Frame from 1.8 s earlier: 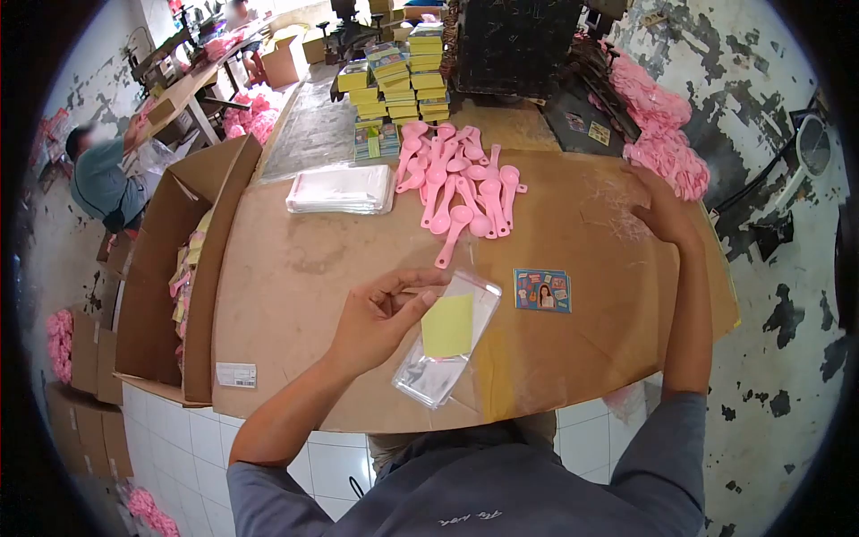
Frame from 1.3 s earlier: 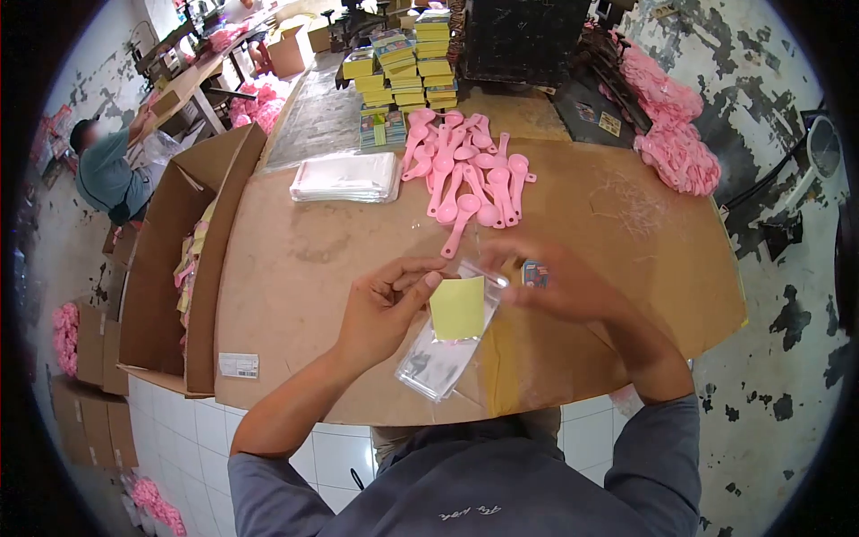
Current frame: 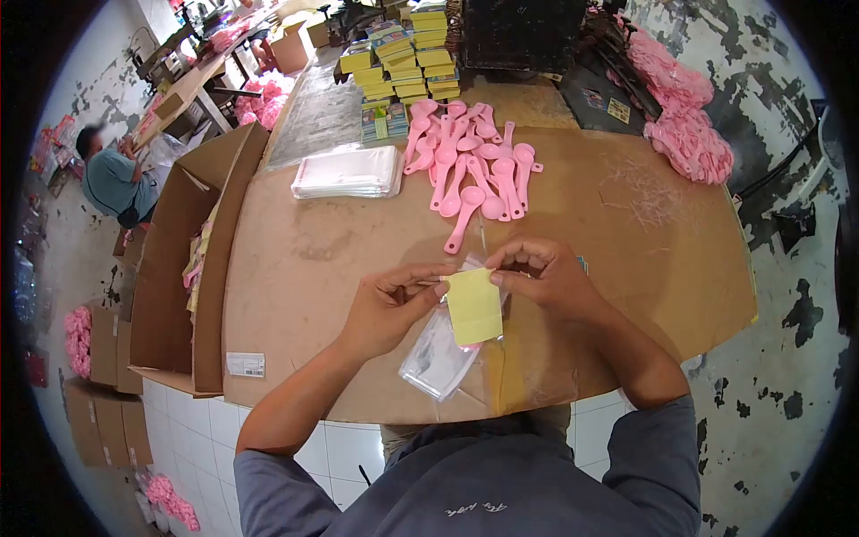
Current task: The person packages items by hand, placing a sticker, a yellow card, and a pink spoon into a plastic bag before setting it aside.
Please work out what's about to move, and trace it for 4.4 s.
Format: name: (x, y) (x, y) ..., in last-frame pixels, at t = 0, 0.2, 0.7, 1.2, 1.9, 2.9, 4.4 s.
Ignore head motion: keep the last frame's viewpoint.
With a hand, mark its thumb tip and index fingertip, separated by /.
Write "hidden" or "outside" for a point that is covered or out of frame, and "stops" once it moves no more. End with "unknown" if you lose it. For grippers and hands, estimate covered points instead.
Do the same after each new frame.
clear packet with yellow card and pink spoon: (474, 306) (468, 297) (216, 179) hidden hidden hidden hidden
clear plastic bag: (444, 345) (444, 345) (444, 345) (457, 328) (446, 327) (452, 307) (453, 328)
blue picture card with yellow back: (542, 291) (542, 291) (542, 291) (556, 284) (516, 262) (436, 307) (435, 344)
pink plastic spoon: (523, 170) (523, 170) (523, 170) (523, 170) (523, 170) (523, 170) (499, 290)
left hand: (443, 290)/(451, 269) (435, 283)/(444, 261) (212, 222)/(232, 194) (455, 296)/(445, 276) (453, 291)/(447, 260) (452, 292)/(448, 257) (459, 308)/(466, 289)
right hand: (495, 281)/(485, 260) (490, 302)/(475, 261) (562, 239)/(559, 214) (570, 278)/(566, 257) (529, 248)/(524, 234) (520, 192)/(523, 191) (510, 290)/(493, 274)

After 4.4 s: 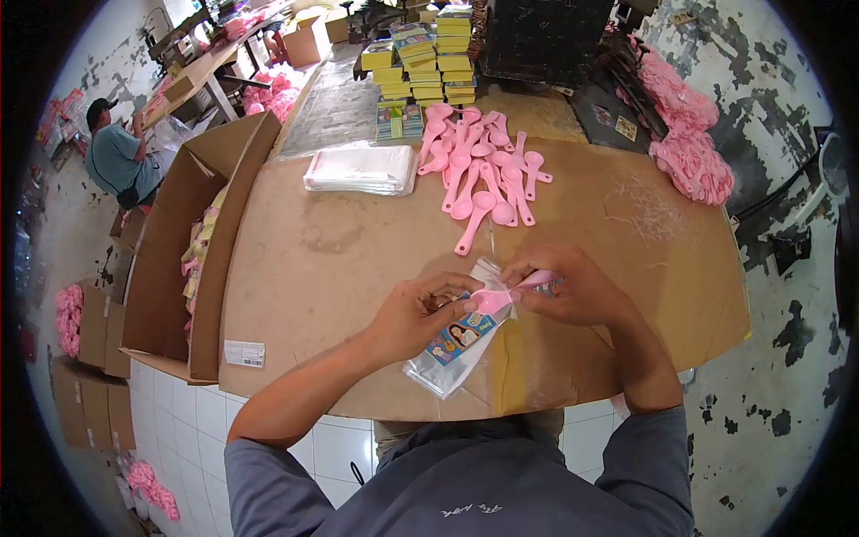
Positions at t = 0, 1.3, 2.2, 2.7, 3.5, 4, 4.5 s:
clear plastic bag: (464, 326) (470, 312) (460, 308) (457, 301) (462, 300) (464, 308) (464, 317)
blue picture card with yellow back: (460, 336) (469, 318) (458, 314) (455, 307) (462, 307) (465, 309) (464, 317)
pink plastic spoon: (510, 291) (474, 352) (464, 351) (465, 344) (469, 344) (474, 349) hidden
left hand: (469, 307)/(476, 290) (460, 291)/(471, 262) (448, 281)/(455, 249) (443, 272)/(448, 243) (450, 274)/(460, 261) (449, 271)/(459, 261) (453, 277)/(461, 269)
right hand: (521, 292)/(506, 275) (496, 263)/(492, 249) (562, 220)/(564, 228) (665, 219)/(653, 187) (650, 205)/(647, 187) (479, 293)/(469, 271) (489, 293)/(481, 286)

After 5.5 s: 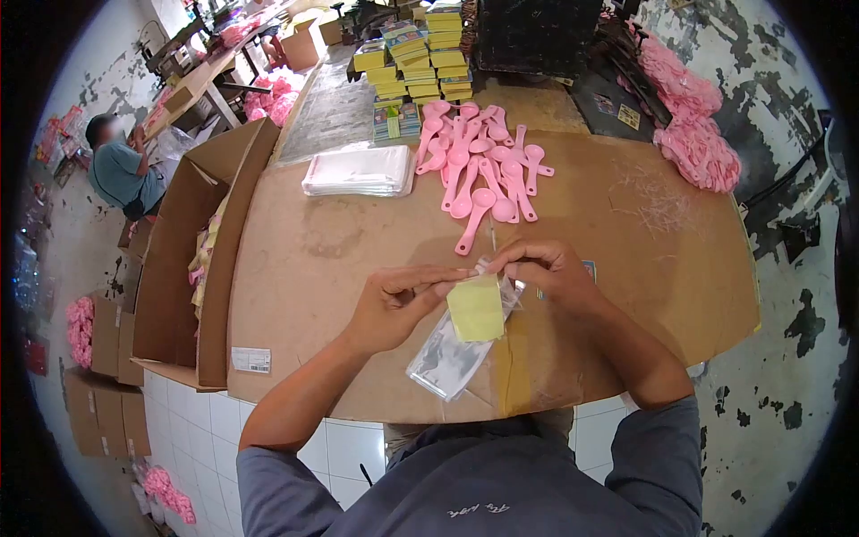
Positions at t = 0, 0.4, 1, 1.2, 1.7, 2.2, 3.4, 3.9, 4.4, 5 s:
clear plastic bag: (476, 309) (476, 309) (470, 295) (470, 288) hidden hidden hidden hidden hidden hidden
blue picture card with yellow back: (476, 309) (476, 309) (470, 295) (470, 288) hidden hidden hidden hidden hidden hidden
clear plastic bag: (450, 354) (450, 354) (450, 354) (450, 354) (450, 354) (468, 325) (463, 331) (462, 329) (463, 321) (429, 328)
blue picture card with yellow back: (567, 280) (567, 280) (567, 280) (566, 280) (565, 281) (568, 270) (528, 273) (509, 292) (475, 302) (440, 321)
pink plastic spoon: (475, 216) (475, 216) (475, 216) (475, 216) (475, 216) (475, 216) (475, 216) (475, 216) (475, 216) (485, 234)
left hand: (446, 288)/(461, 273) (453, 289)/(464, 272) (445, 277)/(454, 254) (455, 293)/(461, 270) (430, 263)/(425, 256) (460, 290)/(452, 279) (464, 293)/(469, 277) (473, 303)/(474, 266) (463, 295)/(457, 245) (455, 287)/(453, 247)
right hand: (504, 272)/(492, 270) (498, 277)/(491, 267) (498, 300)/(482, 277) (504, 295)/(489, 272) (578, 280)/(571, 252) (582, 263)/(579, 253) (537, 257)/(530, 247) (526, 278)/(513, 258) (508, 295)/(499, 273) (477, 246)/(461, 234)

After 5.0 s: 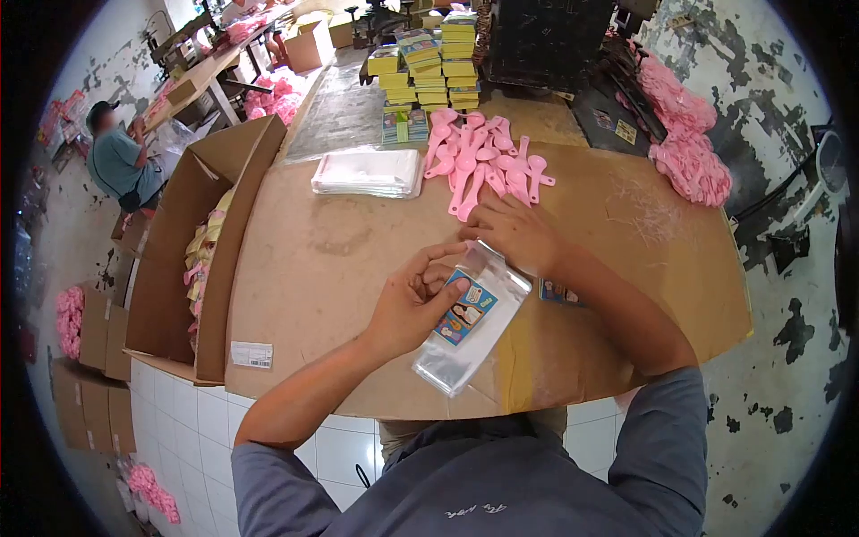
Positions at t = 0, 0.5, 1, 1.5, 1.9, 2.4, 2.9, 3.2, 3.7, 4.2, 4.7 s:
clear plastic bag: (464, 307) (473, 315) (468, 313) (498, 296) (497, 304) (490, 321) (480, 325) (484, 330) (474, 331) (476, 336) (478, 313)
blue picture card with yellow back: (462, 309) (470, 317) (472, 316) (485, 311) (498, 306) (490, 328) (480, 332) (484, 338) (474, 337) (475, 343) (478, 323)
pink plastic spoon: (496, 236) (506, 253) (464, 315) (515, 311) (495, 325) hidden hidden hidden hidden (461, 378) hidden
left hand: (467, 283)/(465, 246) (476, 297)/(475, 258) (469, 284)/(472, 261) (474, 300)/(484, 259) (479, 299)/(494, 273) (473, 287)/(485, 266) (478, 298)/(468, 247) (478, 304)/(480, 270) (469, 304)/(469, 261) (472, 306)/(470, 259) (466, 286)/(457, 236)
right hand: (484, 247)/(469, 235) (512, 247)/(513, 196) (503, 269)/(492, 242) (527, 284)/(517, 276) (506, 283)/(500, 269) (509, 255)/(502, 236) (488, 278)/(477, 246) (485, 274)/(477, 244) (488, 280)/(486, 262) (573, 198)/(576, 191) (676, 216)/(682, 181)

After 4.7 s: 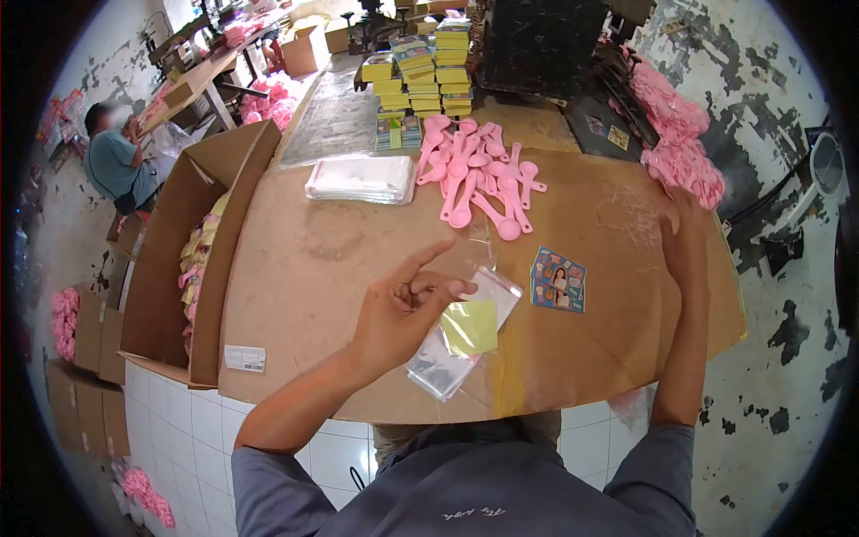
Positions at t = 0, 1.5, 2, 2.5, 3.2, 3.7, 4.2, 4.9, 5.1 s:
clear plastic bag: (468, 318) (480, 316) (479, 316) (476, 306) (195, 243) hidden hidden hidden hidden
blue picture card with yellow back: (468, 328) (480, 316) (479, 316) (476, 305) (195, 243) hidden hidden hidden hidden
clear plastic bag: (443, 362) (443, 362) (443, 362) (443, 362) (443, 362) (469, 329) (458, 328) (468, 323) (459, 323)
blue picture card with yellow back: (558, 279) (558, 279) (558, 279) (558, 279) (556, 277) (542, 276) (521, 274) (480, 300) (458, 328)
left hand: (456, 291)/(448, 242) (452, 292)/(462, 279) (453, 290)/(463, 278) (450, 281)/(460, 263) (418, 253)/(416, 253) (461, 296)/(454, 291) (459, 292)/(454, 263) stops
right hand: (667, 220)/(673, 186) (509, 285)/(498, 276) (508, 292)/(498, 280) (499, 312)/(487, 279) (568, 274)/(568, 251) (559, 275)/(554, 264) (530, 269)/(523, 250) (509, 292)/(501, 270) (503, 290)/(495, 277)

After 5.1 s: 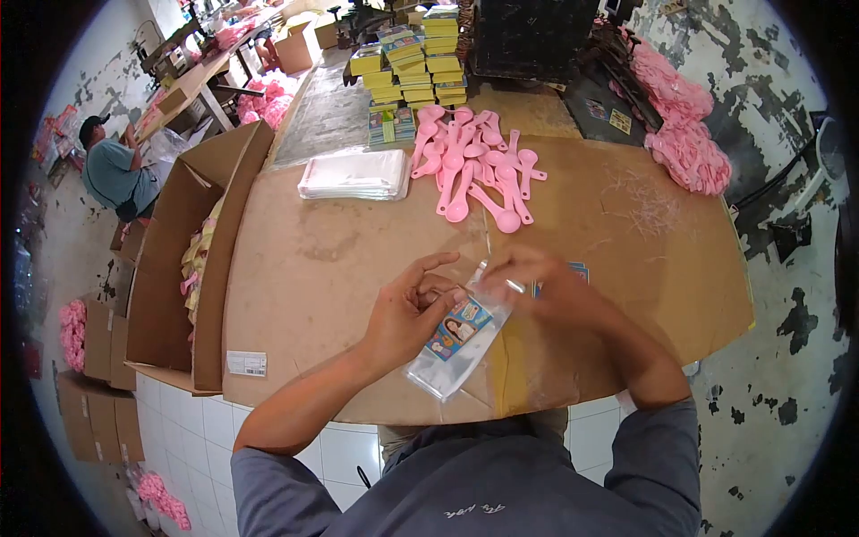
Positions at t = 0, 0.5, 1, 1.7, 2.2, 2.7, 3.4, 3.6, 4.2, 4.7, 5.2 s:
clear plastic bag: (455, 325) (446, 310) (460, 321) (460, 339) (473, 326) (457, 339) (457, 323) (458, 314) (454, 312) (460, 319) (477, 310)
blue picture card with yellow back: (456, 328) (451, 310) (456, 326) (462, 342) (481, 323) (466, 338) (461, 329) (462, 323) (458, 320) (464, 322) (477, 307)
pink plastic spoon: (514, 191) (512, 178) (502, 282) (465, 351) (475, 350) hidden hidden hidden hidden (441, 297) hidden
left hand: (457, 297)/(453, 257) (450, 287)/(449, 257) (458, 296)/(462, 275) (464, 309)/(476, 278) (464, 307)/(475, 270) (452, 299)/(452, 259) (449, 294)/(453, 251) (444, 286)/(450, 248) (437, 274)/(441, 249) (406, 258)/(406, 238) (453, 285)/(460, 268)
right hand: (502, 288)/(493, 274) (523, 195)/(522, 191) (526, 273)/(508, 267) (493, 315)/(490, 305) (499, 281)/(489, 266) (472, 280)/(465, 259) (665, 208)/(657, 192) (684, 206)/(681, 175) (472, 309)/(466, 273) (479, 307)/(475, 283) (495, 279)/(487, 262)

